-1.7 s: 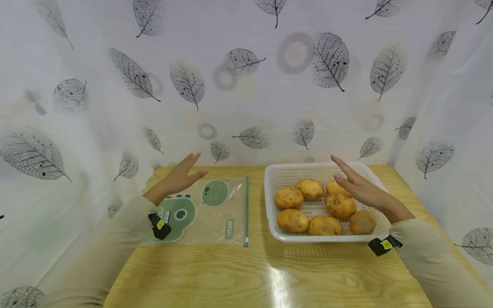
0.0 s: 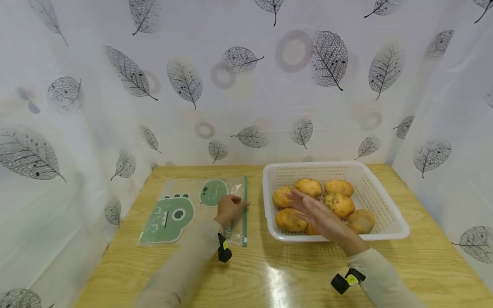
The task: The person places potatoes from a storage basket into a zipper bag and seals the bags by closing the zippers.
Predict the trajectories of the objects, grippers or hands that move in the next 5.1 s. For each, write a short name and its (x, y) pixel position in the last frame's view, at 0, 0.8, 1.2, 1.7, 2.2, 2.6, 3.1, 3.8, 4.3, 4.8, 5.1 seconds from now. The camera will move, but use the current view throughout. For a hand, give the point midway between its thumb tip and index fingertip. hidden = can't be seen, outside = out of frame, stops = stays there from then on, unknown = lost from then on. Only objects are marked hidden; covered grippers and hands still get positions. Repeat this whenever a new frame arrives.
clear zipper bag with green dinosaur print: (197, 211) (196, 211) (195, 211) (191, 210) (189, 206) (195, 205) (206, 205) (211, 208) (215, 209) stops
left hand: (245, 203) (242, 202) (237, 202) (228, 195) (224, 186) (223, 181) (226, 178) (233, 181) stops
right hand: (299, 196) (299, 197) (301, 197) (300, 196) (299, 195) (296, 193) (279, 186) (243, 183) stops

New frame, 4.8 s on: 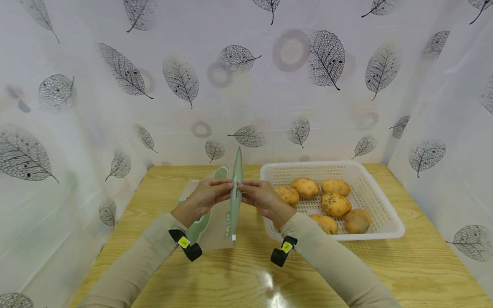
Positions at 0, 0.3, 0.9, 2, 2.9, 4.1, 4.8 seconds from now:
clear zipper bag with green dinosaur print: (212, 210) (213, 211) (210, 202) (203, 198) (209, 195) stops
left hand: (232, 183) (230, 183) (207, 174) (174, 166) (204, 169) stops
right hand: (238, 185) (239, 185) (247, 183) (257, 184) (250, 184) (267, 178) (321, 175)

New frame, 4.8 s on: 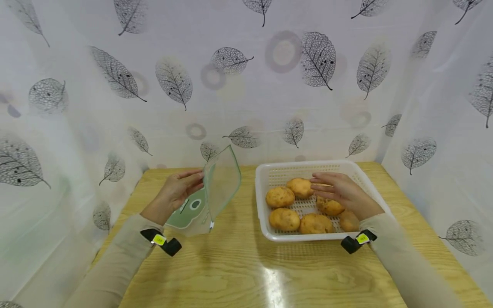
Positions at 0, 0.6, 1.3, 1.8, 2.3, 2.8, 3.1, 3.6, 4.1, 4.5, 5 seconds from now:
round brownish potato: (350, 221) (350, 221) (350, 221) (352, 218) (353, 213) (339, 199) (322, 187) (287, 170) (252, 166) (235, 170) (232, 176)
right hand: (315, 174) (349, 188) (344, 210) (348, 215) (351, 210) (340, 193) (325, 182) (294, 166) (254, 160) (237, 165) (232, 172)

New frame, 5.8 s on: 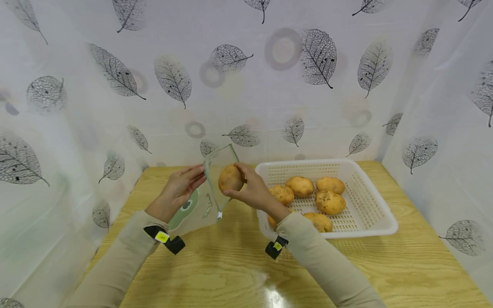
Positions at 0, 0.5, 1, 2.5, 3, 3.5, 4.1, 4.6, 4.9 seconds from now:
long yellow potato: (319, 222) (319, 222) (319, 222) (319, 222) (319, 222) (314, 222) (316, 219) (308, 203) (297, 193)
right hand: (229, 177) (234, 175) (246, 171) (309, 211) (311, 219) (310, 221) (315, 216) (311, 199) (302, 188)

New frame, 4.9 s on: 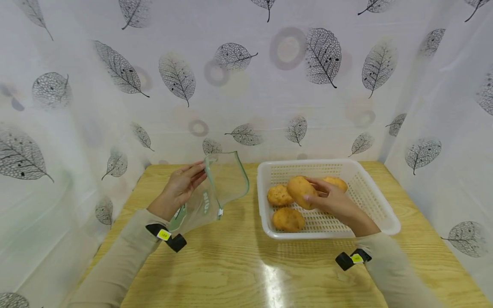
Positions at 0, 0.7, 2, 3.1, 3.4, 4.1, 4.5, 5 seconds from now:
long yellow potato: (303, 192) (269, 177) (239, 179) (195, 208) stops
right hand: (305, 188) (272, 172) (240, 173) (242, 175) (248, 174) (277, 182) (287, 197) (288, 212)

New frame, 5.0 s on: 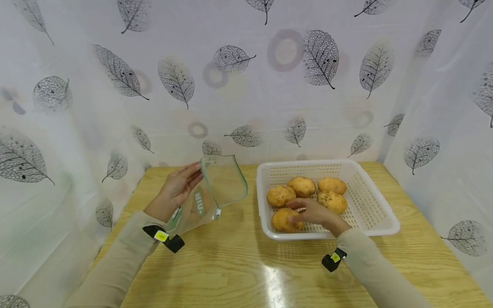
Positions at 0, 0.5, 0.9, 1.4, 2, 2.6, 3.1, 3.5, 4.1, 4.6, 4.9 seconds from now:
oval yellow potato: (287, 221) (287, 220) (287, 220) (288, 212) (276, 194) (254, 184) (244, 189) (246, 191) (215, 198) (212, 197) (211, 197)
left hand: (199, 165) (200, 165) (200, 165) (201, 164) (204, 164) (204, 164) (203, 163) (202, 163) (199, 161) (191, 159) (190, 159)
right hand: (287, 212) (286, 217) (287, 216) (289, 207) (277, 189) (256, 180) (245, 183) (245, 184) (255, 181) (281, 177) (298, 178)

